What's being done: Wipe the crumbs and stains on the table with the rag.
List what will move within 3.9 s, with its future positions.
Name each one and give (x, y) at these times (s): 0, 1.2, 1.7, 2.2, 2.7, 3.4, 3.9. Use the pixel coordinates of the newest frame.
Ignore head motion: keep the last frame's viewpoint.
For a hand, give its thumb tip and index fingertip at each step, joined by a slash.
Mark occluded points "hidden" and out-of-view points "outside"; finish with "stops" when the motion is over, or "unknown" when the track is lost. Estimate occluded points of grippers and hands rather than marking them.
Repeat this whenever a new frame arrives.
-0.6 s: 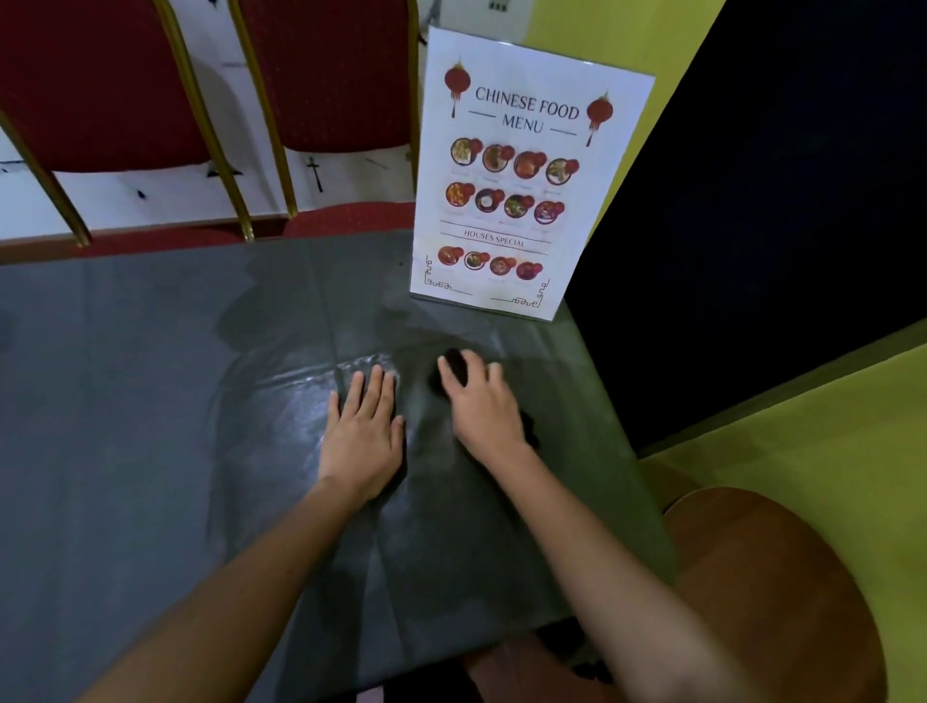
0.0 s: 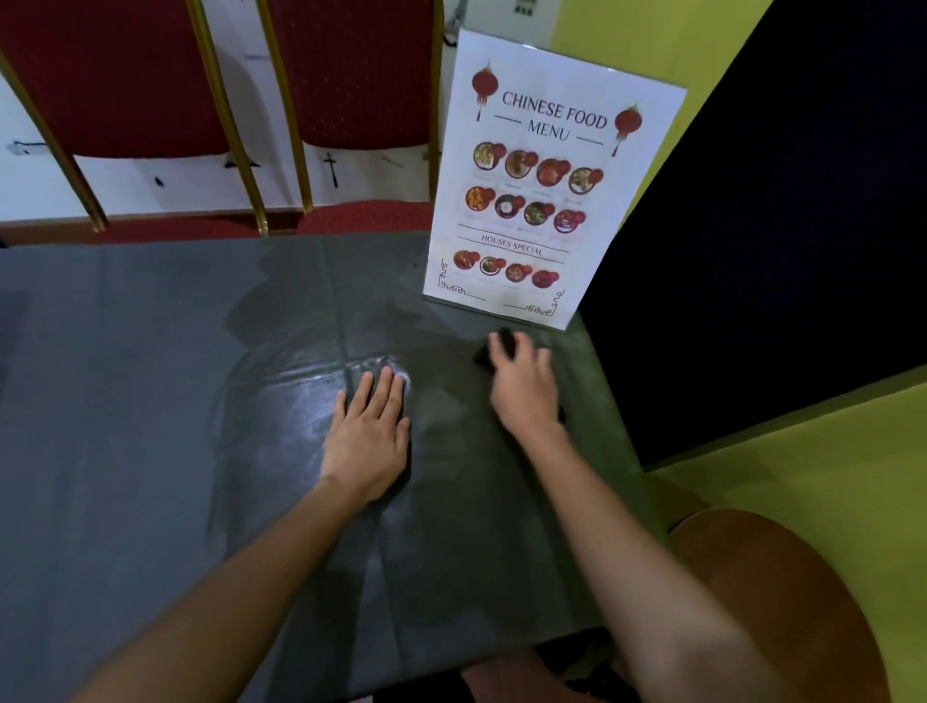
black rag: (516, 371) (477, 378) (419, 438) (407, 491) (468, 529) (425, 620) (469, 638)
left hand: (405, 413)/(395, 370) (326, 409)/(320, 365) (287, 494)/(285, 436) (235, 577)/(212, 515) (232, 602)/(215, 542) (208, 655)/(205, 577) outside/(137, 616)
right hand: (509, 373)/(499, 331) (471, 381)/(464, 338) (406, 436)/(390, 393) (390, 492)/(370, 446) (447, 524)/(449, 471) (402, 648)/(414, 583) (455, 650)/(476, 590)

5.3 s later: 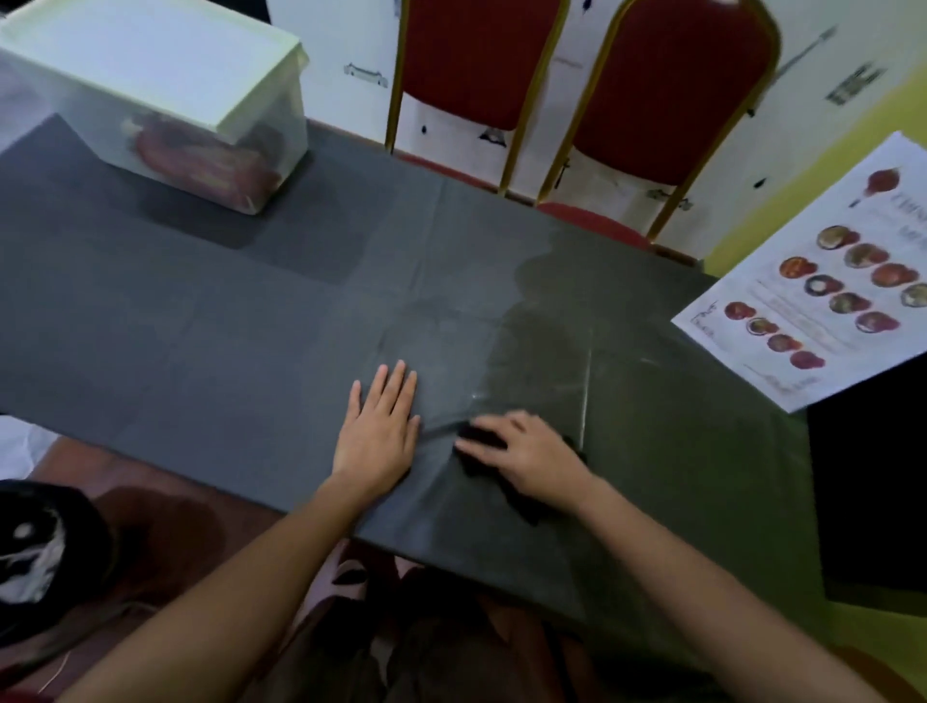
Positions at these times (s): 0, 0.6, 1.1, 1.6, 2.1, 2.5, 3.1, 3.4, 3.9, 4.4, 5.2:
black rag: (507, 465) (525, 383) (549, 239) (503, 435) (613, 580) (466, 587) (504, 527) (642, 489) (575, 418) (513, 507) outside
left hand: (414, 416)/(408, 377) (436, 331)/(427, 296) (438, 323)/(428, 290) (427, 388)/(417, 351) (384, 496)/(378, 463) (375, 531)/(384, 458) (431, 494)/(432, 433) (455, 467)/(439, 423) (446, 467)/(437, 425) (514, 454)/(523, 457) outside
right hand: (495, 455)/(462, 439) (514, 382)/(483, 374) (549, 226)/(537, 202) (487, 432)/(456, 408) (607, 576)/(614, 530) (453, 596)/(449, 540) (476, 537)/(473, 493) (659, 471)/(673, 440) (563, 398)/(560, 371) (515, 498)/(543, 455) outside

